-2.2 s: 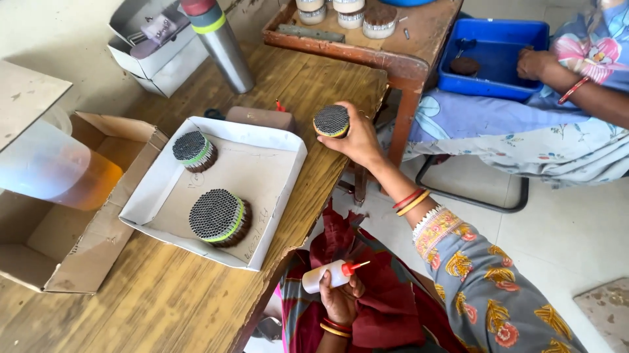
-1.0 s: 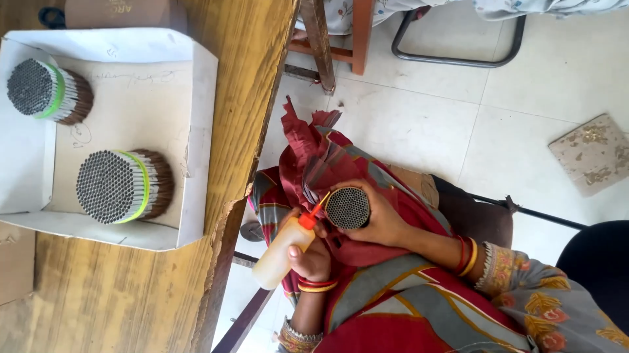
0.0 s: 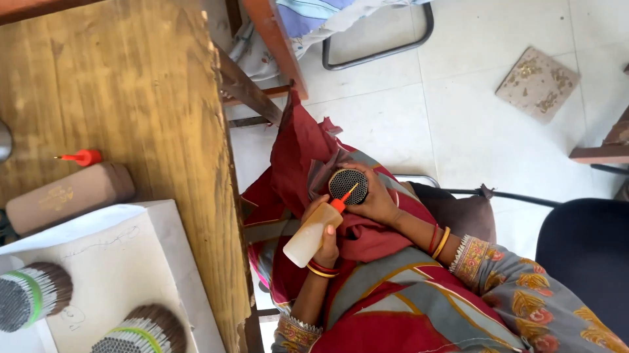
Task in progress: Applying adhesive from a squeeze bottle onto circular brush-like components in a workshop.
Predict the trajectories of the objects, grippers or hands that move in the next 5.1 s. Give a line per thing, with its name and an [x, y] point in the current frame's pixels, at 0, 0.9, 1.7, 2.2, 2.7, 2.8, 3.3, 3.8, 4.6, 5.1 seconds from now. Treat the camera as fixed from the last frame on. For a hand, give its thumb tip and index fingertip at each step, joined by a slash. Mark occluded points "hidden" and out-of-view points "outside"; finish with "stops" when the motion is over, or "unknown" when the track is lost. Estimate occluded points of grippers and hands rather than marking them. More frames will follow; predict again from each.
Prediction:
round bundle of tubes with yellow band: [348, 186] [335, 212] [334, 212] [335, 212] [336, 208] stops
glue squeeze bottle with red nozzle: [314, 232] [337, 270] [345, 272] [348, 271] stops
left hand: [331, 224]/[322, 198] [353, 248]/[326, 231] [360, 250]/[331, 233] [362, 249]/[334, 232] [362, 244]/[334, 230] [362, 244]/[335, 231] [363, 244]/[332, 229] stops
right hand: [341, 203]/[348, 164] [334, 229]/[326, 198] [334, 228]/[326, 200] [334, 225]/[327, 198] [334, 223]/[327, 195] [335, 223]/[328, 195] [333, 223]/[327, 194] [333, 222]/[326, 194] stops

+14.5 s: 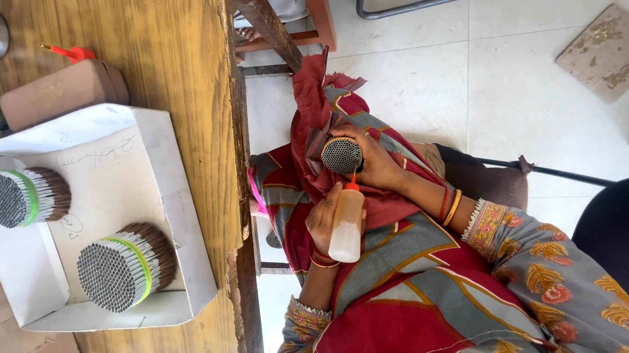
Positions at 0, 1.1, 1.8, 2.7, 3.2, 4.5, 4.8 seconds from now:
left hand: [365, 206]/[336, 183] [358, 193]/[329, 175] [359, 196]/[329, 177] stops

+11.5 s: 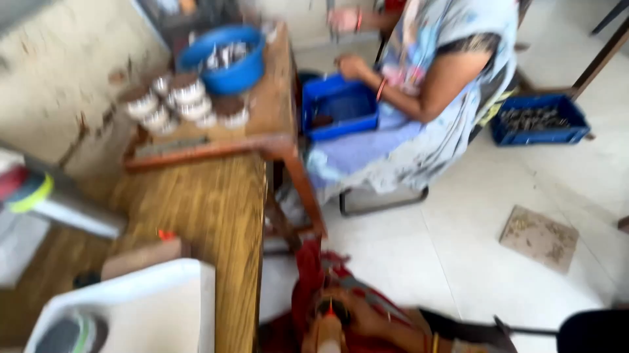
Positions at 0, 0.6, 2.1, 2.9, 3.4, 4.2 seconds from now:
glue squeeze bottle with red nozzle: [329, 334] outside outside stops
right hand: [332, 327]/[323, 302] [337, 338]/[327, 301] stops

